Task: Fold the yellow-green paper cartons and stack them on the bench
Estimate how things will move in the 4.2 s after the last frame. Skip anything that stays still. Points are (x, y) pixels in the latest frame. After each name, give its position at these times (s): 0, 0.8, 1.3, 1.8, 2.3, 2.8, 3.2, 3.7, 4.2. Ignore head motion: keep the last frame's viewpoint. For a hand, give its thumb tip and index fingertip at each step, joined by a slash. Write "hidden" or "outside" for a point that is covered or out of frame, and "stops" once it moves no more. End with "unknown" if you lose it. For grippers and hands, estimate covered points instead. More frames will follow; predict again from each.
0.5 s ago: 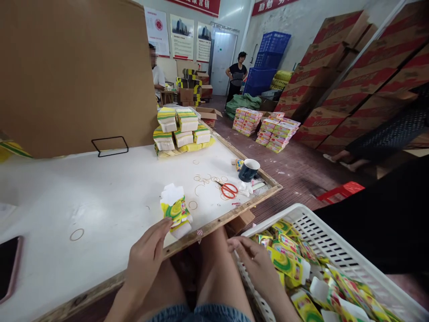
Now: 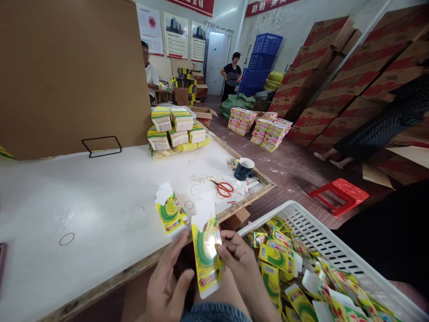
yellow-green paper carton: (206, 250) (199, 258) (206, 264) (209, 273) (209, 266) (215, 267) hidden hidden hidden
left hand: (191, 266)/(190, 240) (194, 244)/(198, 235) (200, 262)/(197, 236) (206, 269)/(203, 238) (205, 263)/(206, 236) (211, 262)/(211, 239) (180, 234)/(178, 216) (174, 236)/(178, 226) (171, 232)/(176, 235)
right hand: (218, 245)/(216, 241) (208, 249)/(206, 257) (214, 251)/(211, 234) (221, 244)/(212, 237) (212, 253)/(212, 237) (218, 244)/(213, 238) (264, 230)/(262, 226) (210, 243)/(206, 242) (203, 250)/(200, 251)

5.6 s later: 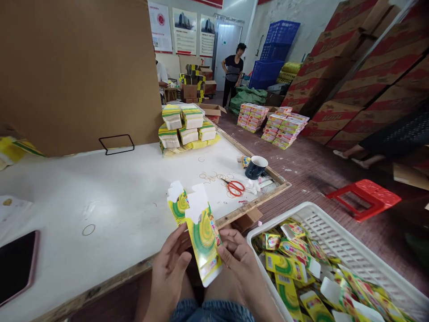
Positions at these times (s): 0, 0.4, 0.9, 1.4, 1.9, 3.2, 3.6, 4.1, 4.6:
yellow-green paper carton: (204, 240) (201, 252) (203, 249) (211, 273) (211, 270) hidden hidden hidden hidden
yellow-green paper carton: (178, 204) (178, 204) (178, 204) (178, 204) (178, 204) (197, 229) (212, 236) (198, 262) (198, 256)
left hand: (190, 253)/(189, 230) (196, 253)/(203, 240) (198, 248)/(183, 223) (207, 270)/(201, 232) (208, 263)/(210, 237) (182, 244)/(192, 236) (212, 281)/(226, 269) (194, 256)/(206, 239) (200, 247)/(206, 235)
right hand: (218, 244)/(218, 234) (211, 253)/(208, 250) (213, 249)/(212, 236) (220, 245)/(214, 241) (215, 254)/(212, 237) (225, 232)/(216, 231) (228, 237)/(224, 235) (212, 257)/(210, 249) (208, 256)/(207, 252)

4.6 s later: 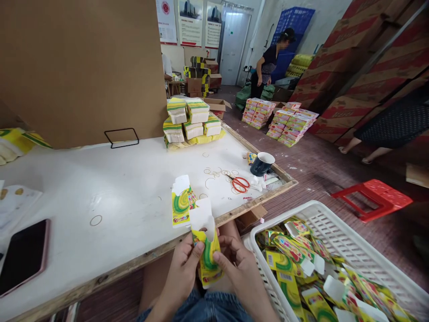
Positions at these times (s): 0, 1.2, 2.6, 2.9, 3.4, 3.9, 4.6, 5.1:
yellow-green paper carton: (207, 250) (220, 267) (226, 266) hidden hidden hidden hidden hidden
yellow-green paper carton: (181, 204) (181, 204) (181, 204) (181, 204) (184, 201) (210, 233) (207, 238) (218, 267)
left hand: (206, 241)/(212, 229) (217, 266)/(212, 233) (224, 263)/(220, 232) (194, 233)/(192, 207) (167, 220)/(180, 208) (186, 237)/(186, 214) (204, 234)/(201, 220) (214, 263)/(212, 239)
right hand: (214, 250)/(212, 246) (231, 242)/(219, 232) (231, 242)/(225, 236) (287, 233)/(284, 226) (238, 234)/(232, 235) (222, 237)/(222, 228) (213, 242)/(214, 246) (224, 244)/(219, 244)

